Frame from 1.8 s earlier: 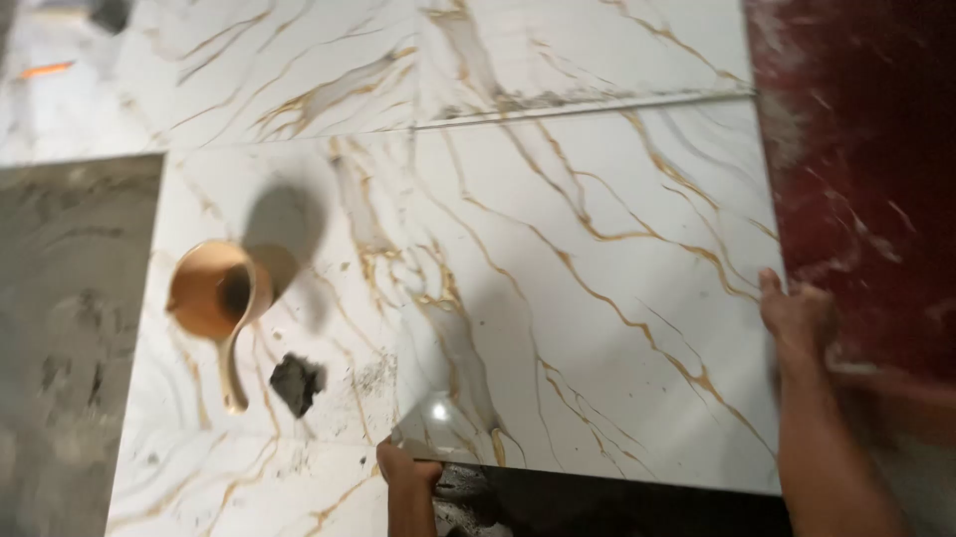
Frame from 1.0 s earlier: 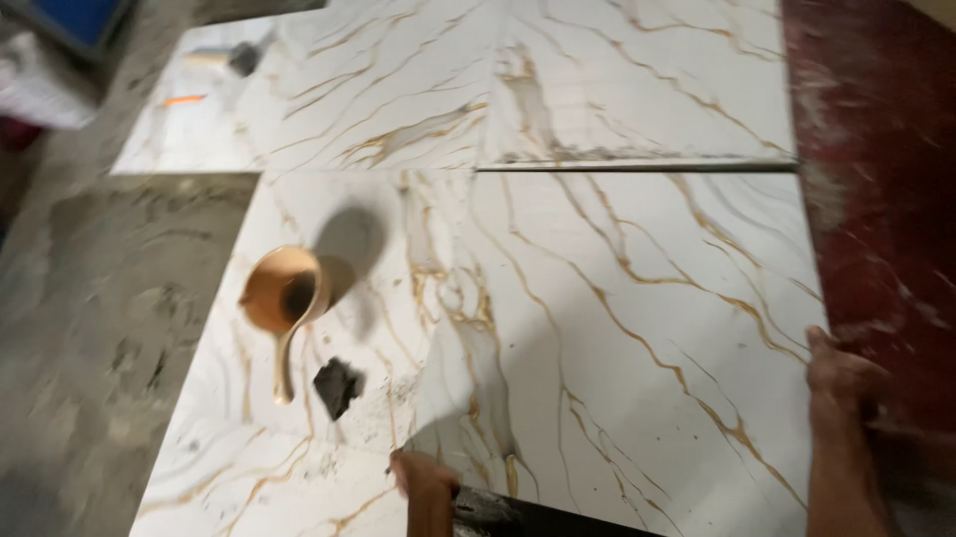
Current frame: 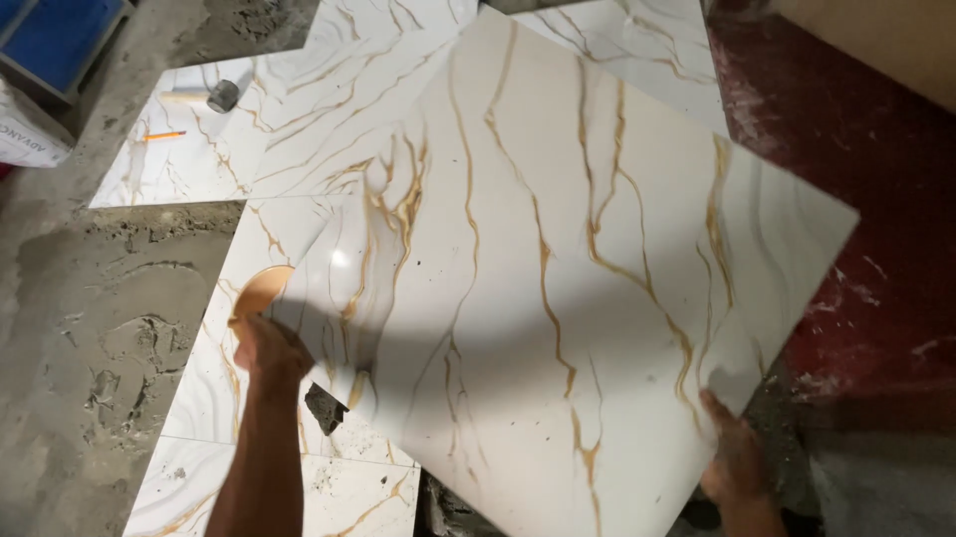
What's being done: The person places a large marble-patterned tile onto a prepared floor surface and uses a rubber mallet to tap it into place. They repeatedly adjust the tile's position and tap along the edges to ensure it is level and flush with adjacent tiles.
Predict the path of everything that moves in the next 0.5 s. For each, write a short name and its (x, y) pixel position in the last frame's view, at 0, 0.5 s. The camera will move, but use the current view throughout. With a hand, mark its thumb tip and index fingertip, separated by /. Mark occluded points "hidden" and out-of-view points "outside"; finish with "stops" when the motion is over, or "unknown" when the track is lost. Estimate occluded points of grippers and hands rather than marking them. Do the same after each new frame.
large white marble-patterned tile: (545, 283) (555, 351)
left hand: (257, 317)/(261, 323) (317, 283)/(321, 289)
right hand: (702, 420)/(709, 393) (676, 498)/(686, 476)

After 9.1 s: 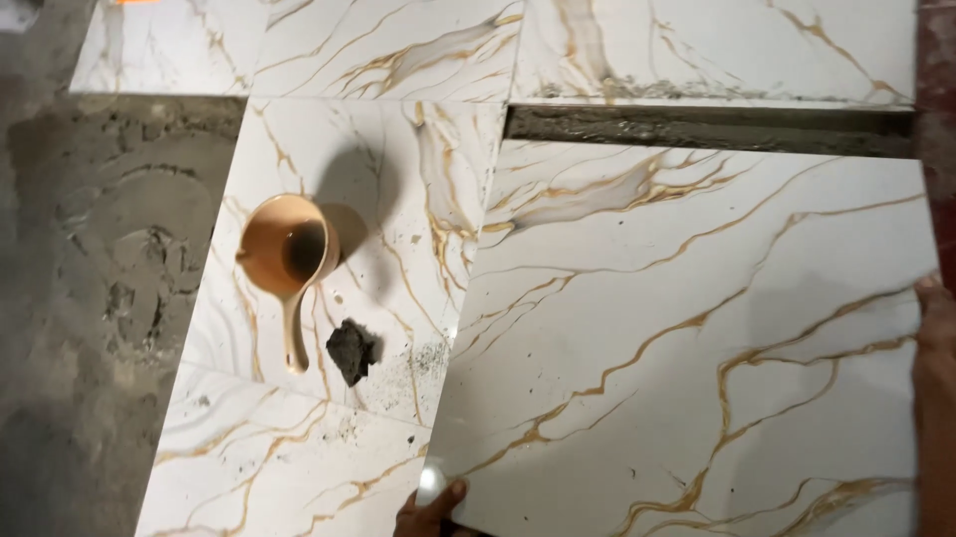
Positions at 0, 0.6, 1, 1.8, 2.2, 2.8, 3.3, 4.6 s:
large white marble-patterned tile: (695, 343) (696, 298) (689, 292) (676, 294) (672, 309) (681, 304) (664, 285) (611, 278)
left hand: (462, 480)/(453, 479) (469, 432)/(458, 435) (473, 424)/(469, 424) (474, 415)/(460, 423) (485, 396)/(487, 418) (470, 412)/(474, 414) (466, 415)/(471, 422) (464, 411)/(467, 441)

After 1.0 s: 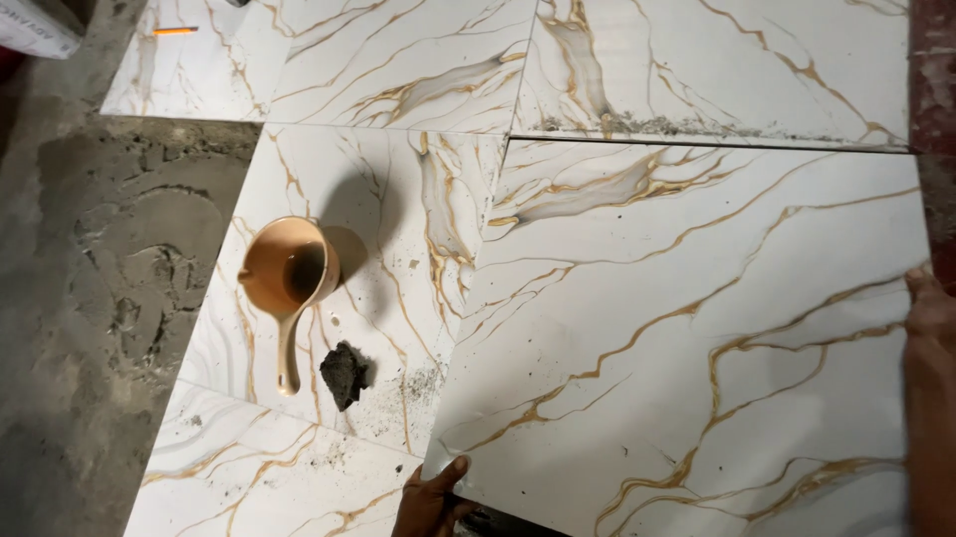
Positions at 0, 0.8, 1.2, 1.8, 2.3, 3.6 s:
large white marble-patterned tile: (687, 328) (673, 330) (670, 344) (678, 340) (662, 320) (607, 312)
left hand: (464, 457)/(461, 457) (466, 448)/(452, 456) (479, 429)/(480, 451) (462, 444)/(467, 447) (458, 447)/(464, 455) (457, 443)/(459, 475)
right hand: (910, 267)/(911, 272) (894, 270)/outside (898, 273)/(907, 315) (896, 288)/(916, 326) (853, 292)/(880, 316) (659, 439)/(678, 439)

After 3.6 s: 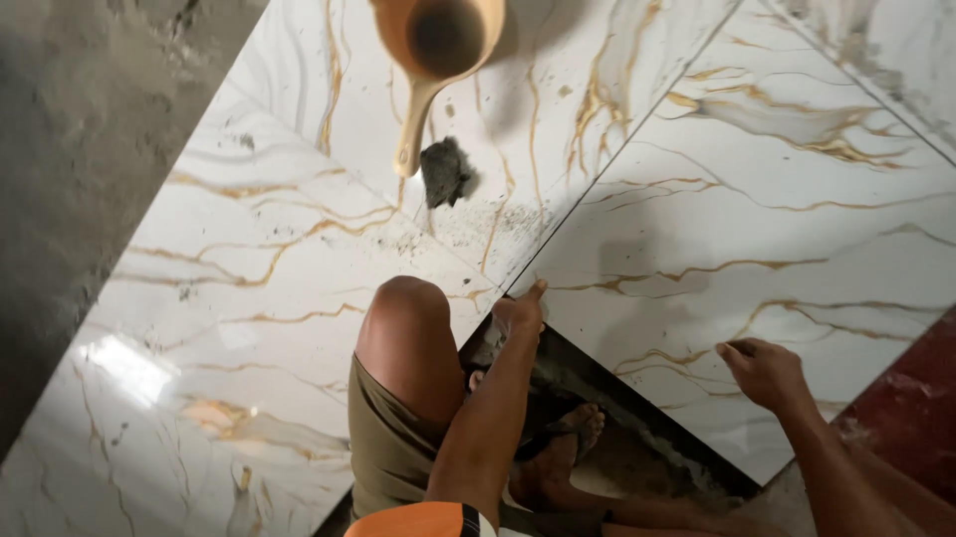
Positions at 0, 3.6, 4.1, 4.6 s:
large white marble-patterned tile: (754, 239) (770, 283) (760, 254) (760, 254)
left hand: (545, 281)/(529, 305) (620, 382)/(640, 333) (735, 325)/(752, 272) (751, 294)/(760, 239)

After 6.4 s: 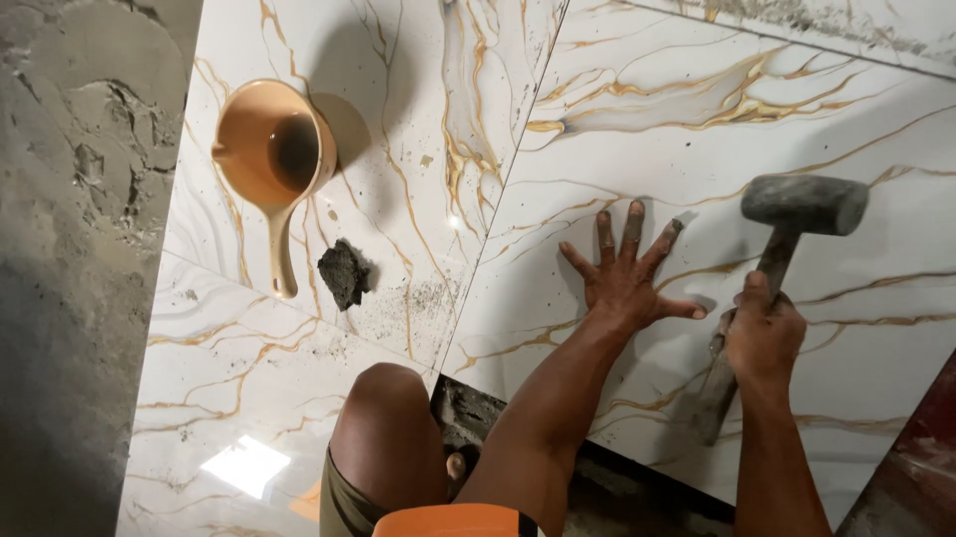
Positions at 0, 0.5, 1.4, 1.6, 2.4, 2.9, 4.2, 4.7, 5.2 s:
rubber mallet: (786, 246) (778, 226) (769, 229) (775, 230) (779, 232) (780, 234) (782, 227) (901, 299) (885, 264)
left hand: (707, 314)/(673, 222) (705, 307)/(671, 223) (721, 147)/(706, 108) (739, 84)/(671, 28) (741, 76)/(676, 16) (933, 124)/(950, 85) (725, 242)/(713, 144) (750, 254)/(726, 121) (745, 246)/(707, 116)
right hand: (757, 275)/(733, 308) (745, 254)/(725, 290) (744, 250)/(735, 284) (747, 253)/(728, 308) (752, 257)/(733, 306) (751, 260)/(740, 291) (756, 249)/(733, 287) (830, 297)/(805, 314) (819, 281)/(797, 294)

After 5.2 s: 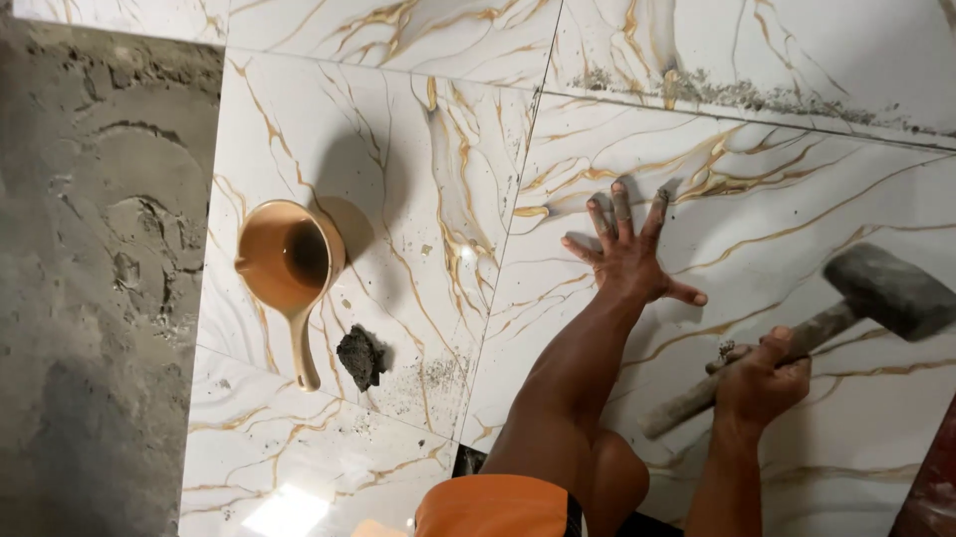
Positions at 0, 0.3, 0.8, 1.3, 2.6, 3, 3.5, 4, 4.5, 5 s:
rubber mallet: (836, 318) (827, 300) (746, 241) (698, 219) (708, 222) (690, 219) (725, 252) (761, 396) (753, 425) (730, 320)
left hand: (705, 314)/(659, 198) (705, 314)/(655, 199) (683, 261)/(599, 174) (663, 250)/(600, 166) (655, 246)/(594, 163) (638, 247)/(594, 164) (682, 249)/(600, 168) (702, 203)/(628, 121) (701, 181)/(637, 106) (657, 232)/(642, 109)
right hand: (780, 336)/(765, 346) (771, 312)/(760, 328) (719, 268)/(719, 299) (681, 248)/(695, 276) (678, 242)/(689, 268) (674, 247)/(685, 274) (703, 282)/(715, 315) (719, 424)/(725, 434) (712, 443)/(715, 457) (709, 354)/(702, 373)

